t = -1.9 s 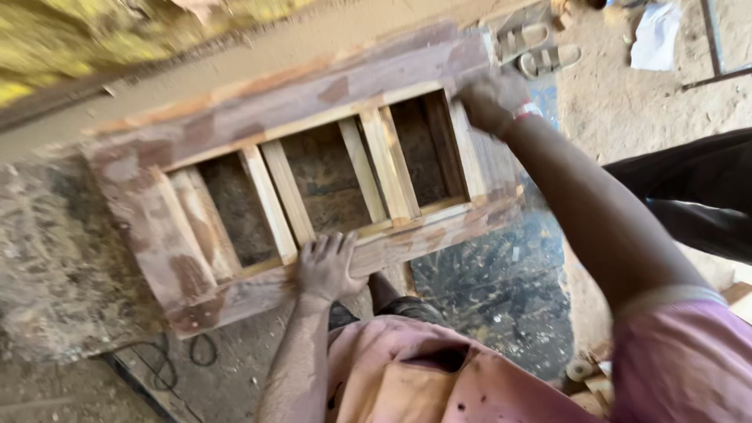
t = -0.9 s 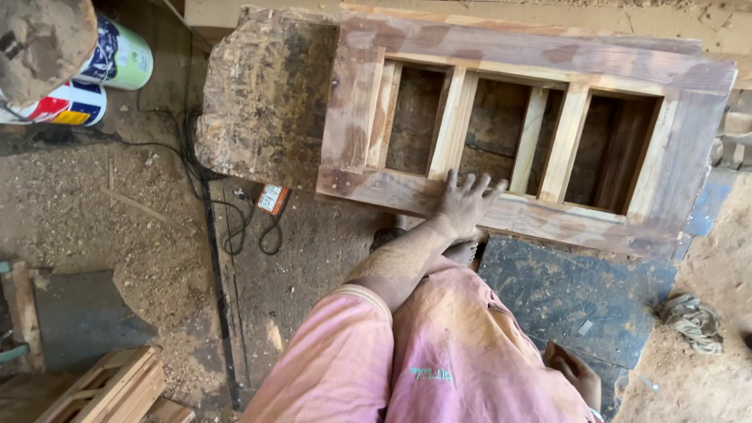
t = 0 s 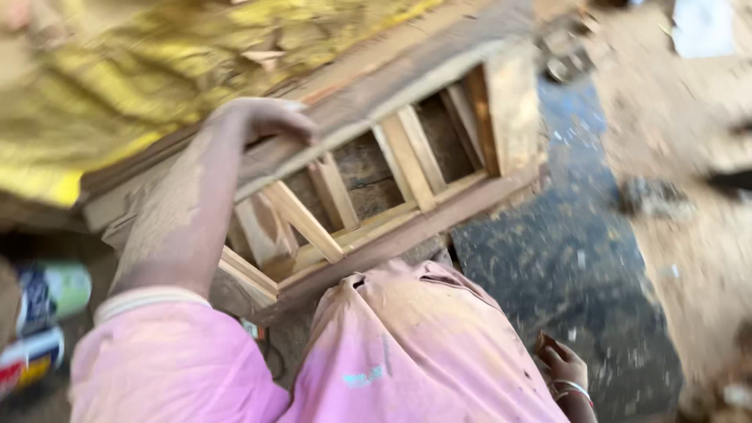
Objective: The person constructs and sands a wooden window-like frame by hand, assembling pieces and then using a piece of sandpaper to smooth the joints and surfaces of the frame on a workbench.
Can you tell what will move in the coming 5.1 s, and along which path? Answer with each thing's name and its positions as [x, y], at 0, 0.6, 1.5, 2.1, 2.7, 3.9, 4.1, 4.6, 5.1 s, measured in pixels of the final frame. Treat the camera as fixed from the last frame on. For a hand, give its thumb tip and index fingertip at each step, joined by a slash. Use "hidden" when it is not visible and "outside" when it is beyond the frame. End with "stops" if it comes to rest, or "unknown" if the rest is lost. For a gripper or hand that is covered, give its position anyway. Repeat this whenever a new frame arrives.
wooden frame with two crossbars: [347, 182] [355, 156] [380, 147] [379, 147] [371, 150] [363, 141] [363, 138] [370, 147] [372, 143]
small piece of sandpaper: [539, 342] [537, 342] [476, 197] [330, 104] [337, 122] [278, 134] [264, 130] [411, 69] [280, 129]
left hand: [325, 135]/[324, 119] [378, 216]/[374, 196] [277, 212]/[236, 224] [224, 201]/[228, 221] [230, 204]/[234, 218] [236, 201]/[229, 217] [235, 204]/[237, 219] [238, 206]/[235, 222] [243, 208]/[236, 223]
right hand: [543, 335]/[546, 328] [541, 338]/[549, 329] [491, 201]/[487, 189] [337, 106]/[328, 90] [339, 127]/[331, 125] [290, 151]/[275, 137] [277, 152]/[264, 138] [408, 63]/[411, 65] [287, 141]/[285, 138]

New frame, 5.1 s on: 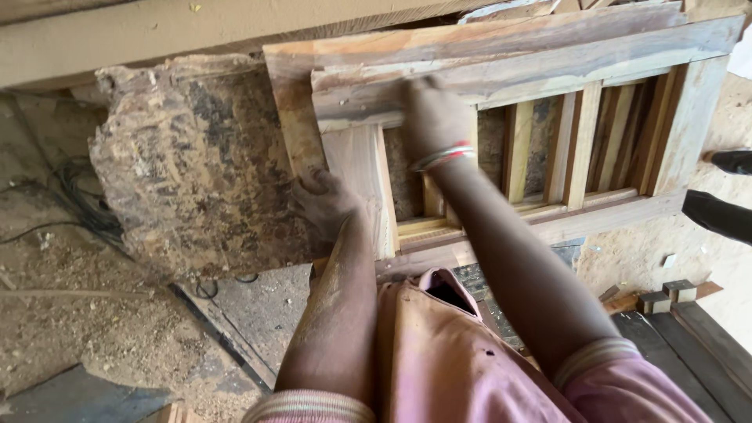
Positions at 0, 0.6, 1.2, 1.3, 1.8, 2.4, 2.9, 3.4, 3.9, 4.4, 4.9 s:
wooden frame with two crossbars: [525, 153] [513, 155] [519, 158] [511, 162] [518, 157] [521, 159] [530, 162] [542, 161] [537, 160] [535, 161] [518, 171]
small piece of sandpaper: [411, 85] [349, 100] [408, 100] [428, 78] [340, 106] [416, 100] [462, 99] [507, 94] [539, 118] [480, 83] [226, 172]
left hand: [319, 171]/[293, 179] [321, 168]/[294, 177] [326, 166]/[297, 175] [324, 170]/[295, 180] [322, 171]/[297, 181] [319, 174]/[297, 183] [311, 169]/[285, 178] [308, 177]/[294, 181] [295, 180]/[288, 185] [309, 187]/[295, 190] [323, 185]/[303, 182]
right hand: [419, 108]/[413, 99] [356, 130]/[340, 117] [411, 111]/[394, 102] [427, 89]/[423, 85] [357, 118]/[329, 116] [424, 131]/[407, 106] [481, 127]/[458, 101] [502, 127]/[502, 99] [552, 129]/[541, 110] [483, 103]/[477, 93] [229, 187]/[223, 177]

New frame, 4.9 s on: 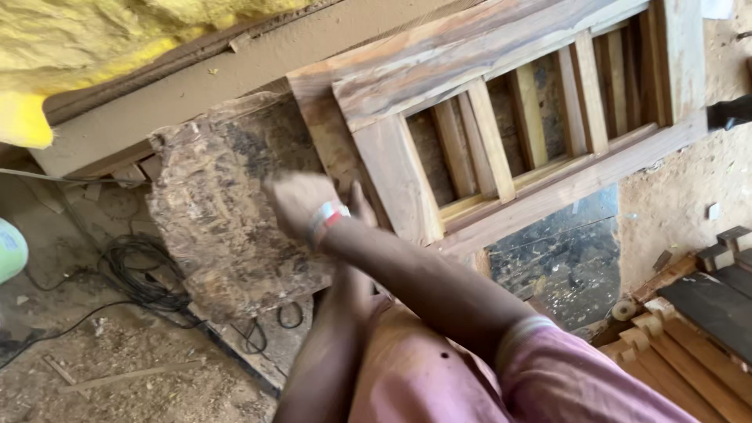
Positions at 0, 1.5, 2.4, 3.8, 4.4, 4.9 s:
wooden frame with two crossbars: [537, 114] [551, 113] [544, 115] [549, 121] [551, 118] [555, 123]
small piece of sandpaper: [270, 183] [525, 58] [549, 65] hidden [515, 73] [508, 80]
left hand: [353, 191]/[333, 195] [404, 162]/[346, 175] [407, 169]/[357, 173] [402, 171]/[349, 175] stops
right hand: [275, 195]/[268, 190] [527, 74]/[525, 60] [571, 64]/[570, 64] [515, 82]/[511, 71] [512, 81]/[523, 69] [532, 82]/[542, 66]

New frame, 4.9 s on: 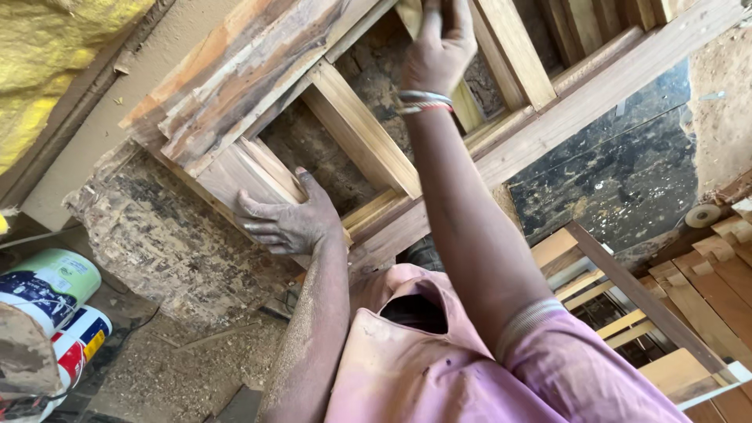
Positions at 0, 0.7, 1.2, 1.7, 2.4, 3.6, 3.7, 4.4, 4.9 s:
wooden frame with two crossbars: [437, 82] [434, 83] [437, 80] [427, 74] [407, 80] [408, 68] [408, 68] [415, 73] [415, 73]
small piece of sandpaper: [398, 13] [383, 36] [371, 17] [360, 26] [343, 39] [219, 99] [224, 120] outside [292, 36]
left hand: [302, 170]/[237, 192] [301, 170]/[234, 192] [304, 168]/[237, 192] [309, 164]/[247, 188] [312, 154]/[249, 177] [325, 152]/[262, 164] [327, 154]/[266, 165] [262, 309]/[247, 300] [275, 295]/[268, 285]
right hand: [430, 5]/outside [394, 56]/[390, 32] [406, 38]/[384, 7] [387, 7]/[372, 8] [344, 54]/[328, 34] [258, 113]/[227, 93] [250, 123]/[214, 101] outside [287, 38]/[304, 48]

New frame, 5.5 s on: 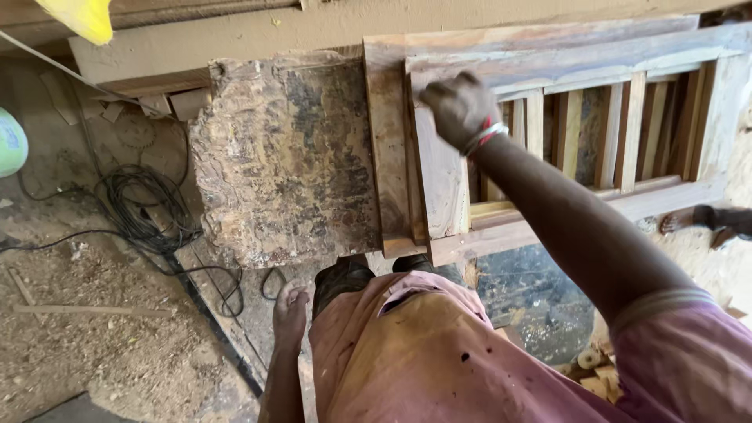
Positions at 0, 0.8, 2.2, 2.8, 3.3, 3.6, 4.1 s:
small piece of sandpaper: [425, 94] [420, 56] [433, 98] [479, 91] [525, 80] [529, 90] [604, 88]
left hand: [303, 292]/[299, 281] [294, 272]/[294, 264] [333, 269]/[330, 260] [340, 262]/[337, 253] [463, 199]/[419, 157] [462, 211]/[415, 162] [452, 216]/[409, 165]
right hand: [429, 95]/[411, 98] [437, 62]/[417, 53] [453, 94]/[436, 88] [492, 104]/[480, 85] [524, 108]/[512, 86] [541, 114]/[533, 84] [590, 98]/[585, 97]

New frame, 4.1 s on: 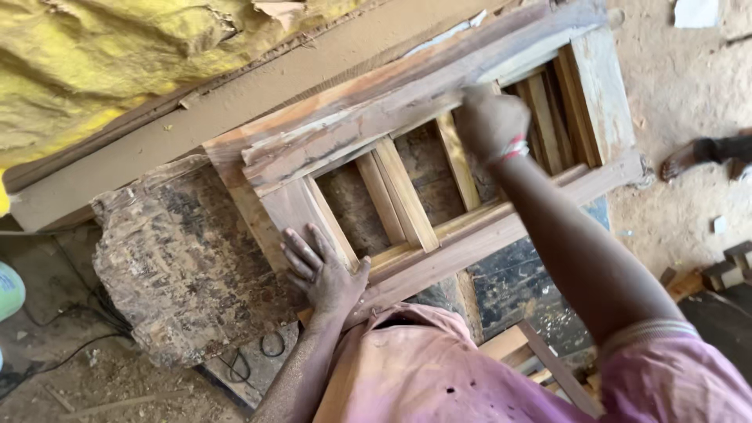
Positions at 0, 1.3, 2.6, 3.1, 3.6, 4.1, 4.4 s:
small piece of sandpaper: [470, 94] [396, 183] [482, 77] [513, 57] [570, 42] [461, 72] [312, 202]
left hand: [368, 260]/[305, 226] [264, 311]/[232, 282] [300, 203]/[248, 226] [299, 207]/[243, 227] [296, 205]/[241, 226] [302, 201]/[245, 229] [312, 204]/[261, 216]
right hand: [459, 108]/[457, 107] [399, 188]/[397, 171] [499, 78]/[482, 71] [529, 65]/[514, 53] [568, 50]/[553, 42] [465, 77]/[474, 76] [326, 203]/[318, 201]

